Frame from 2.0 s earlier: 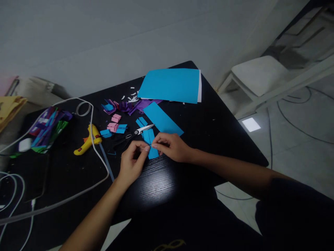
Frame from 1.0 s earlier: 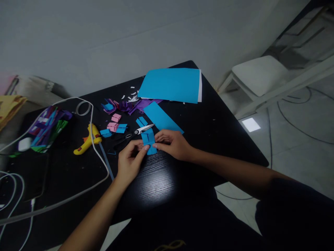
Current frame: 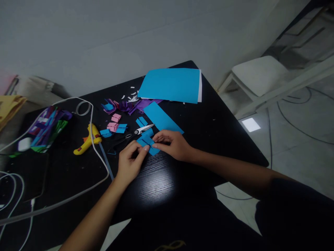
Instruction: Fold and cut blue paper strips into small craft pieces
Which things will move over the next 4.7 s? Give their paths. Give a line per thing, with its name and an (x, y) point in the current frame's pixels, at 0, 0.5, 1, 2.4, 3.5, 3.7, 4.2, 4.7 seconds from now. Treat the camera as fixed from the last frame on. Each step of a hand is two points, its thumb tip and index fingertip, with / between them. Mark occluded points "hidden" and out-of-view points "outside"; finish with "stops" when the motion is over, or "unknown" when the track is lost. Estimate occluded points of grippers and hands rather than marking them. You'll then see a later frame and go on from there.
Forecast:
folded blue paper strip: (148, 144) (148, 146) (149, 148) (149, 147) (152, 148) (152, 149) stops
left hand: (148, 147)/(145, 155) (151, 148)/(149, 149) (149, 144)/(150, 146) (151, 147)/(151, 148) (151, 149)/(150, 149) stops
right hand: (152, 146)/(153, 142) (152, 152)/(150, 143) (152, 155)/(149, 145) (151, 156)/(151, 142) (153, 148)/(151, 146) (152, 148)/(150, 146) (152, 150)/(155, 151) (150, 150)/(156, 150)

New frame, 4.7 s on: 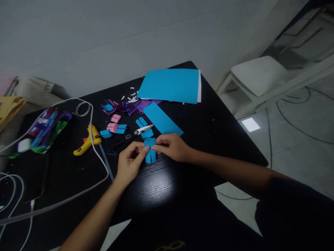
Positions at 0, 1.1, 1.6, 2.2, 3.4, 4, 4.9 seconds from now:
folded blue paper strip: (150, 151) (152, 152) (152, 148) (147, 142) (152, 151) stops
left hand: (150, 148)/(148, 150) (148, 148)/(147, 146) (146, 146)/(141, 141) (148, 149)/(148, 151) (144, 149)/(151, 148) (149, 149)/(148, 145) (148, 148)/(147, 147)
right hand: (149, 150)/(156, 150) (153, 146)/(153, 144) (154, 144)/(155, 139) (151, 148)/(154, 147) (151, 148)/(149, 143) stops

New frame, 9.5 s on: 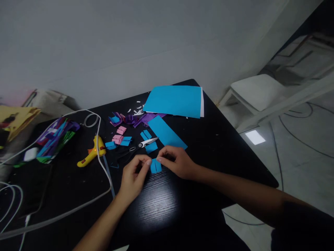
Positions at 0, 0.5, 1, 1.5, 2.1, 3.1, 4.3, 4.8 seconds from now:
left hand: (150, 161)/(151, 162) (150, 161)/(151, 163) (150, 160)/(150, 163) (148, 159)/(149, 163) (151, 160)/(150, 160) (150, 159)/(147, 157) (149, 160)/(144, 156) (147, 161)/(143, 156)
right hand: (157, 159)/(158, 160) (157, 160)/(159, 161) (158, 159)/(160, 160) (155, 161)/(158, 162) (154, 168)/(157, 164) (154, 165)/(160, 160) (156, 164)/(155, 155) (158, 166)/(156, 159)

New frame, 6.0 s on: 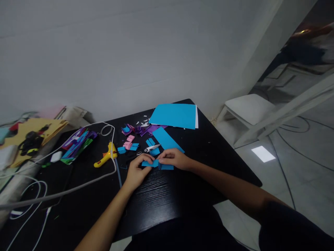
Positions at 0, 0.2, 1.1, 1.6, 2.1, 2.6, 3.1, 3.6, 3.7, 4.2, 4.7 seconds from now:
folded blue paper strip: (157, 165) (159, 167) (155, 163) (157, 155) (166, 149) (168, 147) (169, 145) (169, 145) (169, 146) (168, 145) (170, 140)
black-handled scissors: (146, 150) (146, 150) (146, 150) (146, 150) (146, 151) (149, 149) (153, 149) (152, 150) (152, 150) (150, 150) (149, 148)
small folded blue paper piece: (150, 142) (150, 142) (150, 142) (150, 142) (150, 142) (148, 140) (142, 140) stops
small folded blue paper piece: (154, 152) (154, 152) (154, 152) (154, 152) (154, 152) (154, 152) (159, 146) stops
small folded blue paper piece: (134, 146) (134, 146) (134, 146) (134, 146) (133, 148) (136, 149) (139, 153) (138, 151) (138, 148) stops
left hand: (154, 163)/(152, 165) (154, 163)/(153, 164) (154, 160)/(153, 158) (142, 154)/(142, 152) (137, 156)/(135, 153) (140, 156)/(139, 156) (154, 164)/(151, 162) (143, 162)/(143, 161) (144, 163)/(144, 160) (146, 162)/(141, 162) (153, 161)/(150, 161)
right hand: (158, 163)/(159, 162) (158, 167)/(159, 161) (158, 169)/(156, 155) (159, 163)/(159, 151) (162, 150)/(162, 146) (168, 141)/(165, 144) (169, 140)/(167, 143) (168, 141)/(166, 143) (168, 141)/(166, 143) (167, 143)/(166, 143) (167, 145)/(173, 136)

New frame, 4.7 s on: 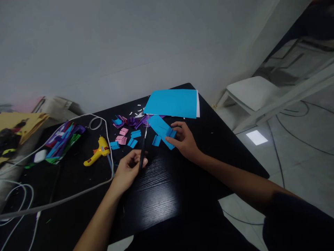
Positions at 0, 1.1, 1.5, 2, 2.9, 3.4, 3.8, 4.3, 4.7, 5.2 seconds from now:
folded blue paper strip: (169, 133) (168, 137) (168, 139) (167, 138) (162, 140) stops
black-handled scissors: (144, 143) (150, 149) (150, 152) (148, 151) (151, 154) stops
left hand: (150, 158)/(146, 157) (147, 163)/(140, 168) (145, 164)/(138, 170) stops
right hand: (165, 139)/(171, 128) (168, 136)/(169, 136) (168, 134)/(174, 130) (167, 136)/(174, 131) (164, 144)/(170, 137) stops

